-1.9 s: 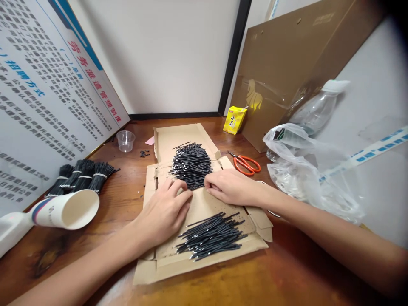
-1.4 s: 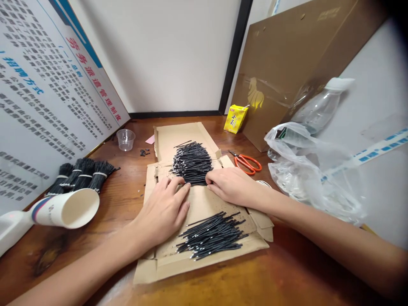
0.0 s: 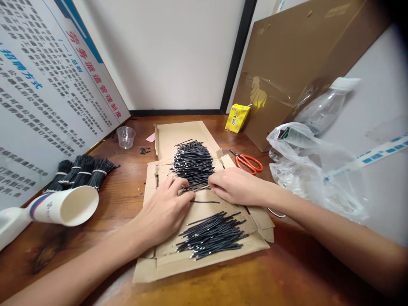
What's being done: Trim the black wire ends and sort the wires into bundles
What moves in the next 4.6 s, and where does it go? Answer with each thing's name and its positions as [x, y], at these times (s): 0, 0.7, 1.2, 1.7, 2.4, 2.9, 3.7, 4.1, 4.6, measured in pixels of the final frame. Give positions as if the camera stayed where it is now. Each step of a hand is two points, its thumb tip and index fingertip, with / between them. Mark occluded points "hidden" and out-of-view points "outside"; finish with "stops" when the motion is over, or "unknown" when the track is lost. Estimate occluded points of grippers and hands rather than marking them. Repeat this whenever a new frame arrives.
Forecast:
small bunch of black wires: [205, 201] [205, 201] [205, 202] [206, 203] [206, 203] [206, 203] [202, 211] hidden hidden
left hand: [189, 200]/[196, 199] [190, 200]/[195, 199] [189, 201]/[195, 199] [189, 201]/[194, 197] [188, 201]/[195, 195] [187, 201]/[193, 198] [190, 202]/[197, 209] [215, 241]/[203, 223] [209, 247]/[206, 240]
right hand: [215, 187]/[219, 193] [216, 184]/[216, 190] [218, 194]/[218, 201] [213, 185]/[211, 188] [211, 183]/[206, 187] [211, 185]/[210, 190] [212, 201]/[212, 209] [220, 218]/[216, 222] [207, 283]/[213, 233]

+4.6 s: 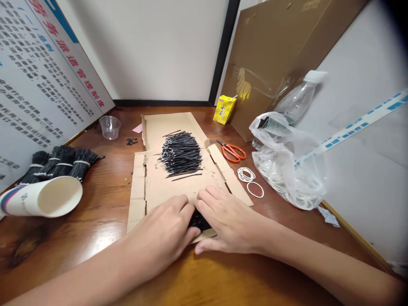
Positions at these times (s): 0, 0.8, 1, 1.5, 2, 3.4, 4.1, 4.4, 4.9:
bundle of black wires: [199, 221] [199, 228] [200, 228] [203, 221] [199, 215] [205, 216] [206, 222] [208, 232] [205, 231]
left hand: [194, 227]/[192, 222] [197, 230]/[197, 236] [197, 229]/[196, 237] [195, 225]/[196, 229] [197, 221]/[192, 215] [186, 182]/[192, 185] [197, 229]/[207, 208] [199, 245]/[210, 238] [197, 241]/[203, 234]
right hand: [192, 257]/[199, 216] [194, 246]/[205, 222] [192, 251]/[203, 220] [192, 254]/[201, 216] [196, 232]/[199, 207] [217, 187]/[204, 176] [198, 247]/[193, 205] [197, 242]/[206, 226] [204, 238]/[209, 226]

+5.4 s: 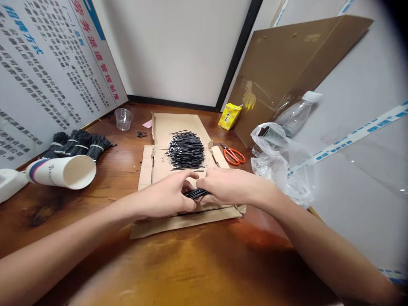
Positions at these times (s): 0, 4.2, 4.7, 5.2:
bundle of black wires: [196, 195] hidden [151, 162] [150, 183]
right hand: [200, 201]/[199, 197] [154, 211]/[150, 179] [170, 173]/[157, 157] [165, 187]/[158, 179]

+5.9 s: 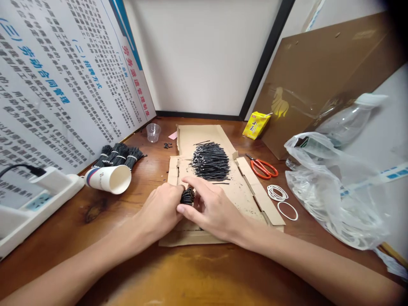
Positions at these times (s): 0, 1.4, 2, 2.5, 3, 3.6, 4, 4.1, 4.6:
bundle of black wires: [186, 197] [155, 175] [162, 181] [170, 188] [161, 174] [150, 179] [151, 176] [142, 183] [136, 184]
white paper cup: [108, 179] [108, 179] [108, 179] [108, 179] [119, 175] [140, 174] [141, 173] [132, 179] [127, 180]
left hand: [182, 205]/[183, 205] [157, 182]/[155, 186] [188, 194]/[182, 162] [130, 173]/[144, 149] [129, 187]/[139, 166] [151, 191]/[152, 171] [143, 188]/[150, 168] [134, 191]/[145, 177] [129, 187]/[141, 162]
right hand: [179, 208]/[179, 186] [192, 190]/[191, 194] [173, 179]/[171, 186] [178, 163]/[186, 176] [173, 151]/[179, 163] [145, 167]/[153, 168] [158, 150]/[166, 162] [179, 142]/[187, 159] [236, 174]/[234, 181]

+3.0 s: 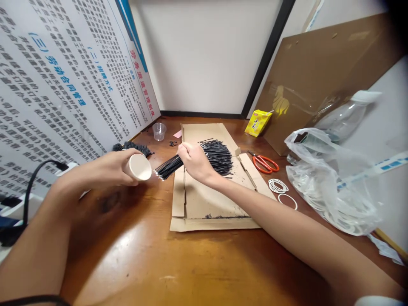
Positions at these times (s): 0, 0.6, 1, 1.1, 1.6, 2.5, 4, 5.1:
bundle of black wires: [171, 166] [160, 170] [162, 168] [153, 174] [147, 176] [149, 172] stops
white paper cup: [134, 167] [153, 165] [153, 164] [145, 170] [139, 172] [135, 169] stops
left hand: [142, 178]/[149, 160] [162, 181]/[161, 164] [154, 178]/[160, 161] [146, 181]/[155, 169] [141, 179]/[150, 156] [209, 176]/[211, 175] [212, 181]/[212, 185] [212, 181]/[211, 188]
right hand: [180, 145]/[187, 156] [156, 159]/[162, 161] [168, 144]/[174, 155] [187, 136]/[194, 152] [239, 166]/[237, 173] [226, 172]/[225, 177] [227, 178]/[227, 182] [229, 171]/[228, 176]

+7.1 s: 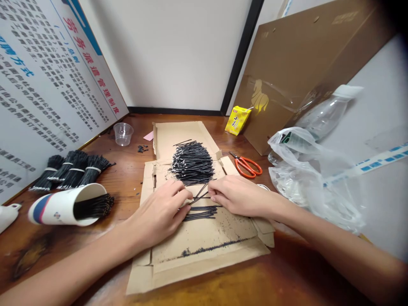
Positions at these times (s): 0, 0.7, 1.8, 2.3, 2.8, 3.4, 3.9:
left hand: [187, 204]/[192, 203] [188, 204]/[190, 205] [189, 204]/[190, 212] [190, 205]/[191, 211] [188, 205]/[190, 207] stops
right hand: [214, 194]/[219, 201] [212, 194]/[210, 200] [206, 192]/[206, 195] [205, 184]/[202, 188] [206, 184]/[203, 190] [207, 185]/[205, 188] [210, 184]/[208, 188]

